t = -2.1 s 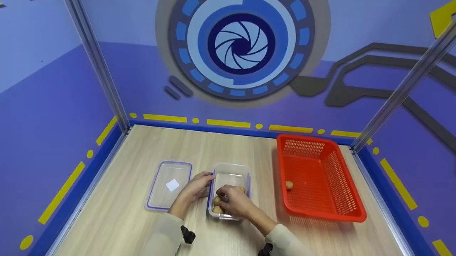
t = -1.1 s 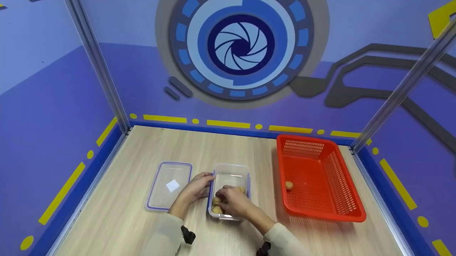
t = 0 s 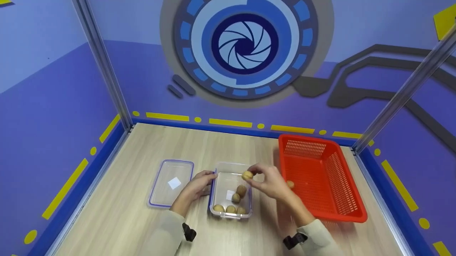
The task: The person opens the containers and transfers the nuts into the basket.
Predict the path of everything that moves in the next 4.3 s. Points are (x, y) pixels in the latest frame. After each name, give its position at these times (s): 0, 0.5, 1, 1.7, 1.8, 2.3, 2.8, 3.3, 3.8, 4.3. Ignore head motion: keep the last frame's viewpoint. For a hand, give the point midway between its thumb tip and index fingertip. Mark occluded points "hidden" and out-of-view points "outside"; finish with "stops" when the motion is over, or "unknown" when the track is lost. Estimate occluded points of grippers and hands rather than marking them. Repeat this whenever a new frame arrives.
light brown walnut: (247, 175) (284, 164) (299, 168) (298, 173) (298, 174) (297, 179) stops
right hand: (249, 179) (285, 168) (300, 171) (300, 176) (300, 176) (300, 176) (295, 170) (277, 166) (254, 176) (244, 186)

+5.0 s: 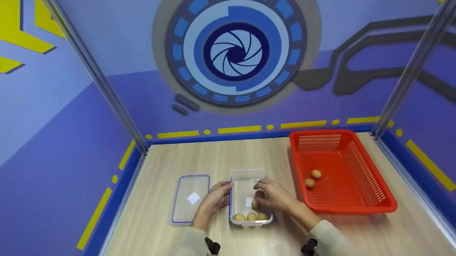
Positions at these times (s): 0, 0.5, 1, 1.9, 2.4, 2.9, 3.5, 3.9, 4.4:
light brown walnut: (259, 195) (259, 195) (258, 195) (257, 196) (257, 191) (266, 181) (284, 167) (299, 161) (311, 159)
right hand: (258, 196) (258, 198) (260, 200) (260, 197) (258, 194) (266, 183) (285, 169) (300, 163) (313, 160)

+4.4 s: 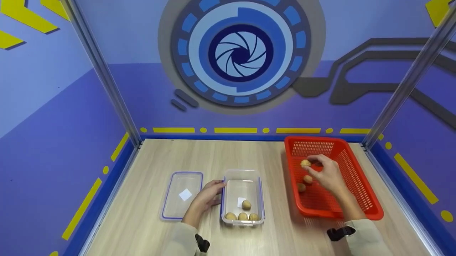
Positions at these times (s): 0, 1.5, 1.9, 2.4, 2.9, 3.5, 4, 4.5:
right hand: (307, 165) (307, 170) (307, 170) (303, 168) (278, 171) (256, 187) (249, 198) (246, 203)

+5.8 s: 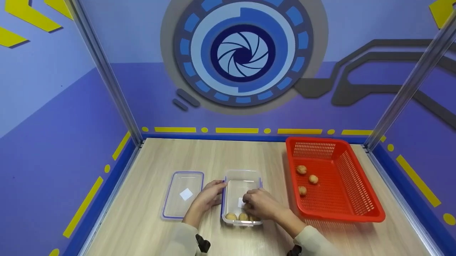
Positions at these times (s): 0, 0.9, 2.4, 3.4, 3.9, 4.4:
light brown walnut: (247, 206) (256, 189) (304, 167) (298, 176) stops
right hand: (248, 208) (256, 191) (306, 168) (308, 171) (296, 168) (272, 175)

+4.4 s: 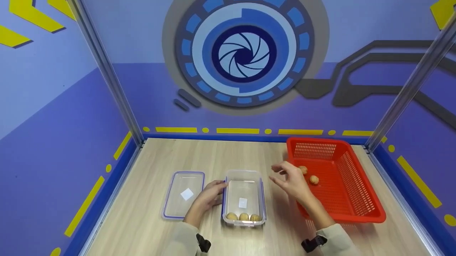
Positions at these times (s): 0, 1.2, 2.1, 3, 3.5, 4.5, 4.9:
light brown walnut: (232, 217) (232, 217) (231, 216) (231, 210) (246, 191) (289, 166) (301, 166)
right hand: (273, 175) (239, 206) (234, 214) (234, 210) (247, 193) (291, 168) (304, 168)

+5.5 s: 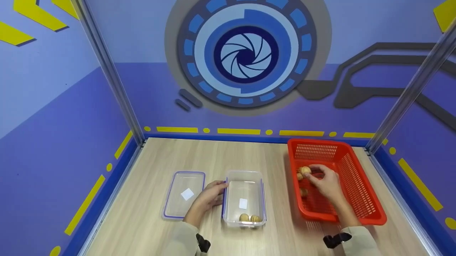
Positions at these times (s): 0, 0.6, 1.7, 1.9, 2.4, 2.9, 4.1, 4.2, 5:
light brown walnut: (305, 171) (308, 183) stops
light brown walnut: (244, 218) (244, 218) (244, 218) (244, 218) (244, 218) hidden (242, 217) (242, 216) (253, 198)
right hand: (309, 172) (309, 172) (261, 187) (253, 194) (245, 208) (243, 214) (244, 218) (244, 217) (253, 199)

